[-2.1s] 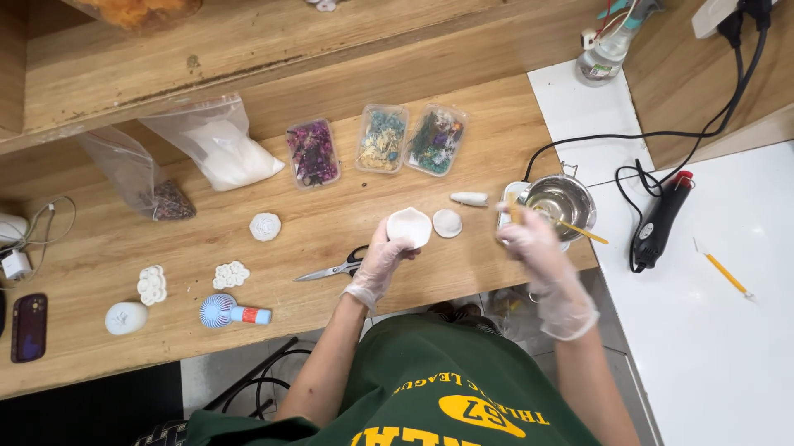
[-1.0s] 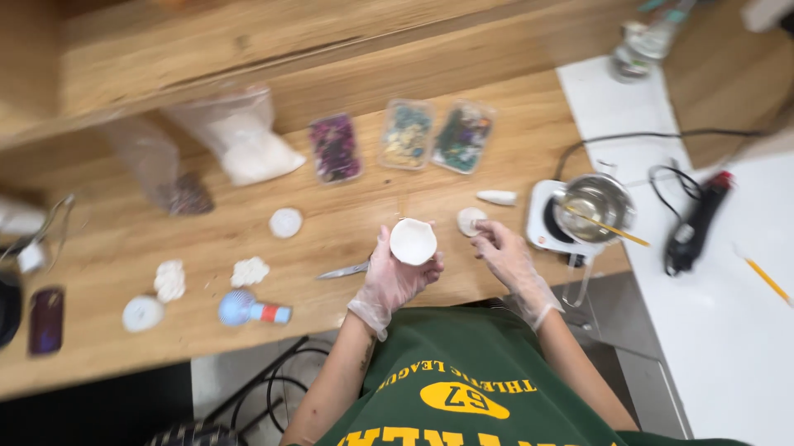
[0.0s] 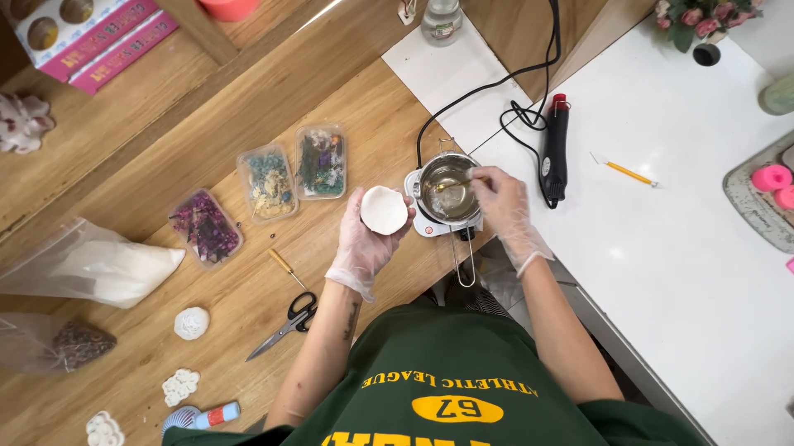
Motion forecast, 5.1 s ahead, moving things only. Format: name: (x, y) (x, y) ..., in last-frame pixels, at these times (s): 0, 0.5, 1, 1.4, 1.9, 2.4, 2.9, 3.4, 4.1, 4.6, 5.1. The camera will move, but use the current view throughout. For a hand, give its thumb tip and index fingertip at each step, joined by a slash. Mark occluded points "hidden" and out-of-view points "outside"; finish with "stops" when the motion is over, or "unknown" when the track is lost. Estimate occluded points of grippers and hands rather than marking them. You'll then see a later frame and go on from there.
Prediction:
white round wax dish: (383, 211) (365, 214) (407, 199) (401, 194) (401, 204) (416, 185) (455, 168) (454, 164) (423, 171) (452, 174) (451, 166)
long gold spoon: (464, 182) (470, 176) (480, 177) (484, 182) (489, 169) (488, 177) (498, 166) (497, 162) (484, 173) (499, 171) (498, 172)
left hand: (359, 188)/(396, 191) (342, 196)/(379, 196) (381, 178)/(419, 181) (375, 173)/(414, 175) (374, 184)/(402, 183) (397, 172)/(419, 171) (438, 151)/(446, 155) (439, 143)/(448, 155) (402, 162)/(412, 153) (440, 153)/(448, 156) (443, 149)/(449, 142)
right hand: (471, 183)/(471, 175) (485, 187)/(479, 176) (501, 188)/(498, 177) (487, 189)/(484, 181) (509, 175)/(506, 169) (518, 175)/(510, 177) (544, 166)/(534, 162) (542, 166)/(534, 161) (516, 175)/(509, 175) (543, 173)/(533, 173) (543, 173)/(536, 169)

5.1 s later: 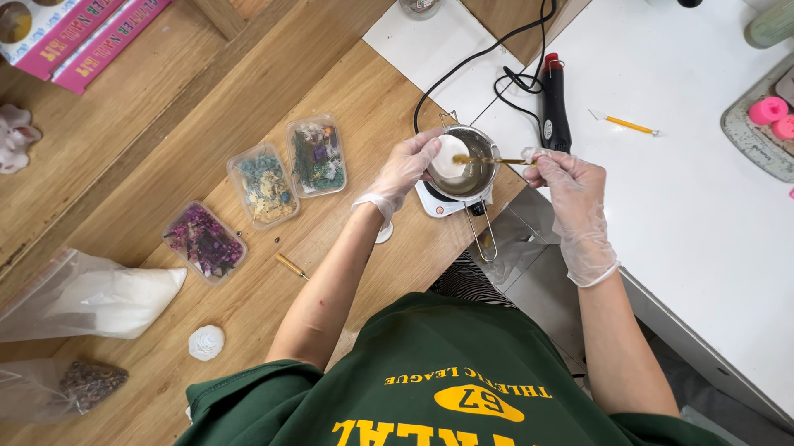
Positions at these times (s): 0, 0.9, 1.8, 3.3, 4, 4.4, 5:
white round wax dish: (449, 157) (447, 156) (421, 165) (434, 151) (443, 146) (443, 142) (441, 156)
left hand: (439, 141)/(445, 133) (436, 130)/(444, 147) (404, 149)/(418, 142) (422, 138)/(428, 138) (429, 132)/(436, 132) (427, 130)/(433, 128) (428, 131)/(442, 134)
right hand: (543, 157)/(535, 153) (543, 161)/(535, 159) (541, 154)/(532, 155) (550, 143)/(540, 144) (547, 145)/(538, 146) (545, 153)/(537, 152) (535, 148)/(526, 147)

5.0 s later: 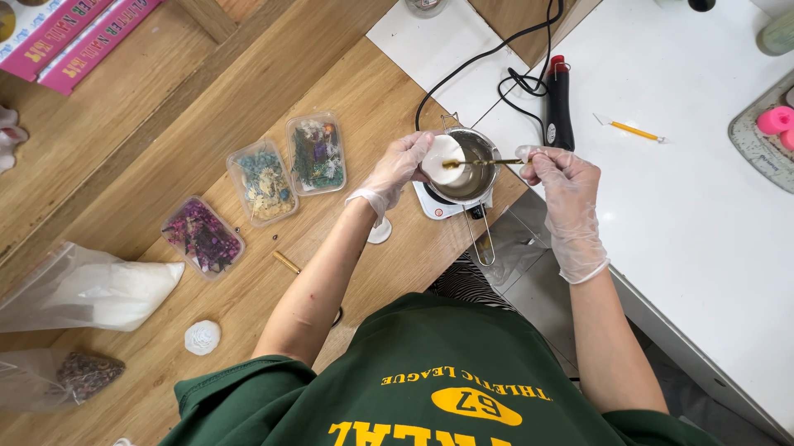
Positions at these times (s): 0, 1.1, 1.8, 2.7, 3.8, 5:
left hand: (430, 134)/(445, 137) (438, 139)/(453, 146) (433, 122)/(456, 151) (429, 120)/(463, 137) (436, 120)/(447, 149) (446, 114)/(467, 137)

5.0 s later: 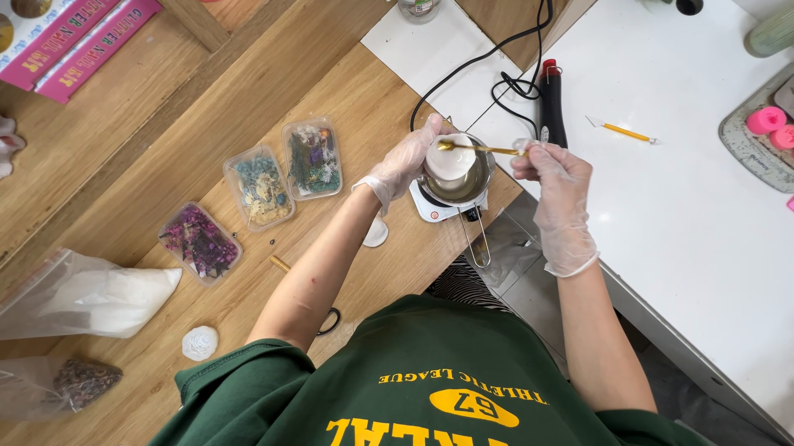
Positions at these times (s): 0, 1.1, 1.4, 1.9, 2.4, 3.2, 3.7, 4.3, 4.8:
white round wax dish: (450, 159) (463, 134) (460, 129) (462, 139) (444, 138) (440, 151) (457, 150) (452, 137) (446, 136)
long gold spoon: (481, 147) (500, 151) (503, 146) (507, 146) (513, 159) (497, 157) (501, 148) (491, 160) (502, 150)
left hand: (438, 116)/(459, 139) (443, 139)/(450, 122) (442, 135)/(448, 117) (444, 131)/(451, 121) (428, 131)/(435, 114) (416, 136)/(431, 133) (435, 139)/(452, 134) (437, 136)/(443, 114) (426, 130)/(434, 116)
right hand: (539, 146)/(528, 146) (552, 148)/(541, 150) (554, 146)/(544, 148) (562, 148)/(552, 150) (567, 158)/(557, 159) (549, 152)/(540, 154) (547, 146)/(535, 148) (544, 165)/(538, 163) (547, 162)/(540, 159)

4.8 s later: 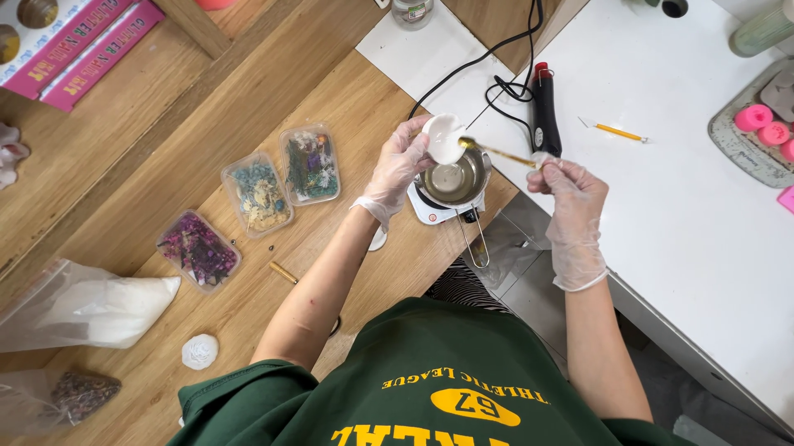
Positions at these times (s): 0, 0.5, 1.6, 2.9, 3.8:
white round wax dish: (444, 139) (427, 149) (442, 154) (421, 166) (444, 178)
long gold spoon: (500, 152) (478, 184) (498, 155) (488, 163) (482, 161)
left hand: (425, 133)/(432, 120) (407, 135)/(413, 139) (422, 135)/(431, 138) (405, 150)/(418, 155) (437, 139)/(449, 160)
right hand: (544, 164)/(538, 160) (503, 179)/(499, 177) (545, 158)/(541, 158) (537, 164)/(530, 165) (531, 159)/(523, 156)

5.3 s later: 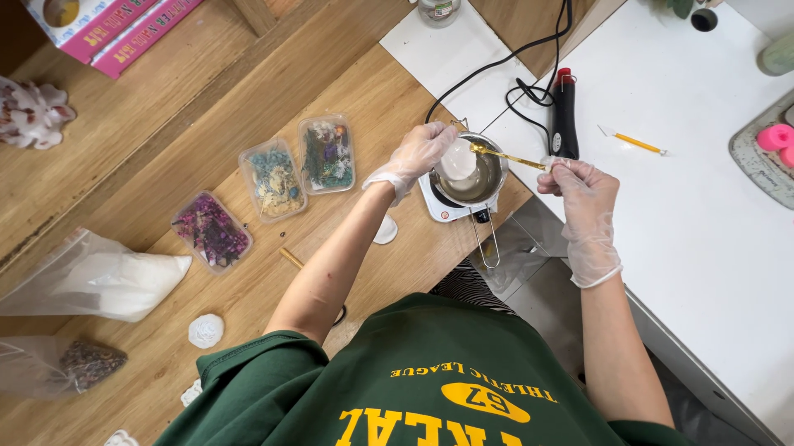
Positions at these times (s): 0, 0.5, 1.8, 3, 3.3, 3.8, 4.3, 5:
white round wax dish: (457, 160) (480, 151) (449, 137) (465, 141) (462, 147) (459, 153) (445, 153) (461, 161)
long gold spoon: (510, 157) (512, 161) (497, 180) (516, 157) (513, 160) (516, 150) (487, 186) (496, 157)
left hand: (457, 129)/(455, 138) (461, 145)/(473, 138) (437, 143)/(438, 127) (456, 151)/(454, 134) (446, 145)/(448, 131) (441, 142)/(452, 135) (426, 148)/(436, 138) (440, 152)/(453, 146)
right hand: (558, 163)/(552, 164) (559, 164)/(551, 165) (524, 175)/(520, 170) (566, 162)/(558, 163) (562, 164)/(556, 166) (561, 156)/(556, 156) (513, 182)/(508, 184) (543, 158)/(533, 156)

